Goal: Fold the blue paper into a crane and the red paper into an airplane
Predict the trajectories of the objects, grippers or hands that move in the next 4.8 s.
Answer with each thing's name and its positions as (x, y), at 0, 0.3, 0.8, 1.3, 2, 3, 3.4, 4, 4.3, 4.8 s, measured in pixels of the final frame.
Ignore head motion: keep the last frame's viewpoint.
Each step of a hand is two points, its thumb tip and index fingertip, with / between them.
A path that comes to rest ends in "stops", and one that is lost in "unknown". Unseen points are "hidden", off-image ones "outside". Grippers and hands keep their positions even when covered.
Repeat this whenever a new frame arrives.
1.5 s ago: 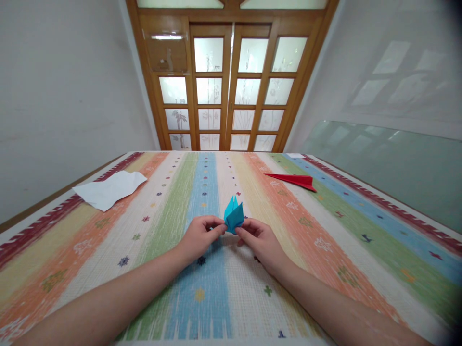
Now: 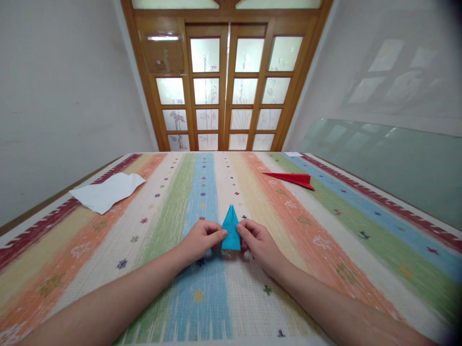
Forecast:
blue paper crane: (231, 231) (229, 231) (225, 221) (241, 221) (243, 228) (232, 219) (230, 217) (231, 225) (229, 228) (230, 231)
left hand: (229, 231)/(221, 246) (227, 227)/(223, 241) (222, 219)/(221, 233) (230, 237)/(237, 230) (226, 241)/(236, 235) (225, 229)/(217, 224) (226, 228)/(220, 219) (221, 229)/(229, 229) (227, 230)/(227, 230) (227, 226)/(220, 225)
right hand: (237, 225)/(238, 237) (236, 225)/(237, 238) (231, 237)/(238, 241) (231, 237)/(228, 235) (234, 241)/(232, 241) (231, 236)/(234, 233) (233, 230)/(238, 227) (233, 228)/(240, 228) (236, 224)/(239, 228) (233, 229)/(242, 225)

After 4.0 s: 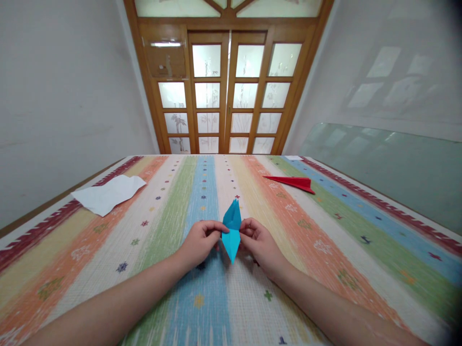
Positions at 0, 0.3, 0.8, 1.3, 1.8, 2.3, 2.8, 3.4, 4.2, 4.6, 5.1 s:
left hand: (222, 232)/(229, 232) (228, 233)/(228, 234) (228, 229)/(220, 228) (225, 233)/(221, 235) (225, 224)/(231, 225) (236, 241)/(240, 229) (230, 230)/(229, 216) (226, 233)/(230, 234) (231, 232)/(231, 230) (230, 232)/(228, 238) (229, 232)/(225, 238)
right hand: (234, 232)/(241, 231) (237, 228)/(240, 232) (233, 233)/(243, 229) (233, 238)/(240, 235) (241, 240)/(230, 231) (239, 240)/(238, 217) (235, 235)/(238, 215) (237, 230)/(239, 220) (239, 234)/(231, 234) (237, 233)/(238, 223) (234, 234)/(234, 240)

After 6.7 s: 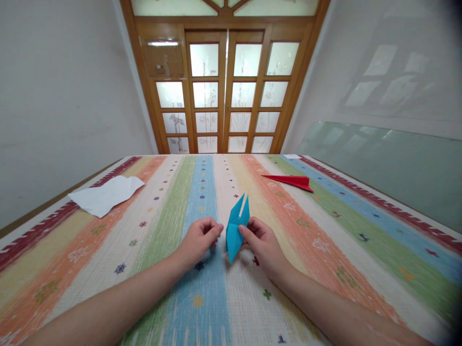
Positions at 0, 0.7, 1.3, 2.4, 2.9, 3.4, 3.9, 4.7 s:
blue paper crane: (235, 229) (233, 241) (235, 257) (235, 255) (236, 252) (228, 253) (238, 260) (240, 255)
left hand: (224, 225)/(218, 235) (221, 222)/(224, 222) (222, 230)/(220, 223) (219, 223)/(216, 221) (215, 214)/(220, 218) (219, 221)/(218, 225) (223, 226)/(225, 226) (217, 220)/(221, 218)
right hand: (239, 226)/(239, 230) (234, 234)/(235, 241) (231, 244)/(229, 249) (231, 240)/(238, 250) (232, 237)/(239, 247) (241, 225)/(231, 239) (235, 233)/(219, 241) (230, 243)/(227, 240)

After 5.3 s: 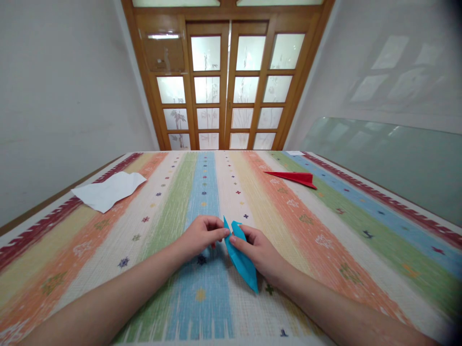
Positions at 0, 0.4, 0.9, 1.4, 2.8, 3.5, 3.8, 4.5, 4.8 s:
blue paper crane: (240, 254) (242, 260) (245, 262) (242, 257) (244, 245) (248, 236) (244, 241) (226, 229) (225, 225)
left hand: (232, 231)/(225, 237) (222, 216)/(218, 222) (228, 231)/(229, 229) (226, 226)/(225, 224) (231, 226)/(229, 236) (241, 256)/(239, 266) (241, 252)/(237, 264) (222, 229)/(234, 233) (220, 229)/(231, 234)
right hand: (229, 238)/(228, 241) (228, 243)/(233, 249) (235, 245)/(232, 249) (231, 241)/(236, 247) (238, 230)/(242, 237) (246, 224)/(250, 233) (243, 229)/(245, 232) (246, 214)/(232, 223) (242, 223)/(243, 234)

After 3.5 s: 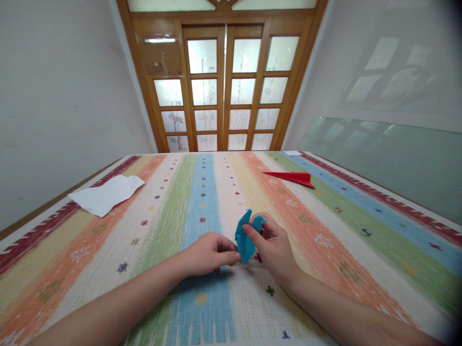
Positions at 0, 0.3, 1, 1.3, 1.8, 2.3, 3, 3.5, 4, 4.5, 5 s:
blue paper crane: (247, 236) (244, 242) (225, 230) (224, 226) (223, 241) (227, 236) (227, 229) (232, 220) (229, 215) (240, 219) (245, 198)
left hand: (241, 257)/(239, 267) (240, 253)/(236, 265) (221, 230)/(233, 234) (219, 230)/(230, 235) (221, 244)/(216, 255) (219, 232)/(212, 243) (217, 226)/(213, 236) (223, 221)/(222, 229) (222, 218)/(222, 223) (219, 214)/(224, 221) (219, 231)/(224, 227)
right hand: (245, 224)/(250, 234) (242, 230)/(244, 233) (244, 215)/(232, 225) (241, 224)/(242, 235) (236, 237)/(245, 244) (242, 230)/(249, 238) (245, 225)/(250, 232) (263, 203)/(258, 202) (240, 225)/(241, 218) (252, 209)/(252, 213) (257, 194)/(258, 197)

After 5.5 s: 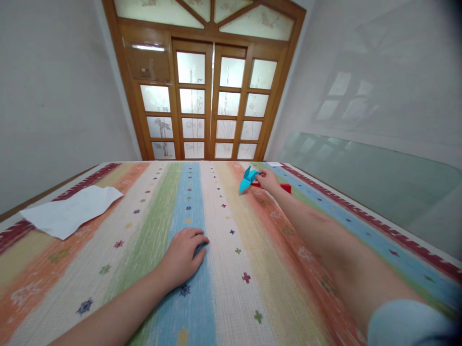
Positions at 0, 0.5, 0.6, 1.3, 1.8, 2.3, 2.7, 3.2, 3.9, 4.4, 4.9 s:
creased white paper sheet: (72, 210) (72, 210) (72, 210) (72, 210) (72, 210) (72, 210) (70, 210) (204, 249) (197, 250) (215, 262) (208, 293)
left hand: (205, 249)/(211, 244) (204, 249)/(211, 243) (204, 248)/(211, 243) (206, 248)/(211, 238) (206, 250)/(205, 230) (121, 212)/(111, 208) (125, 213)/(116, 209) (204, 229)/(206, 210) (166, 222)/(169, 213) (182, 236)/(185, 221) (185, 235)/(181, 219)
right hand: (255, 175)/(256, 174) (253, 169)/(255, 168) (254, 170)/(256, 168) (250, 198)/(246, 185) (232, 221)/(230, 209) (232, 221)/(231, 209) (233, 220)/(232, 209) (248, 206)/(236, 209) (239, 228)/(240, 208) (235, 241)/(236, 212) (233, 252)/(227, 222)

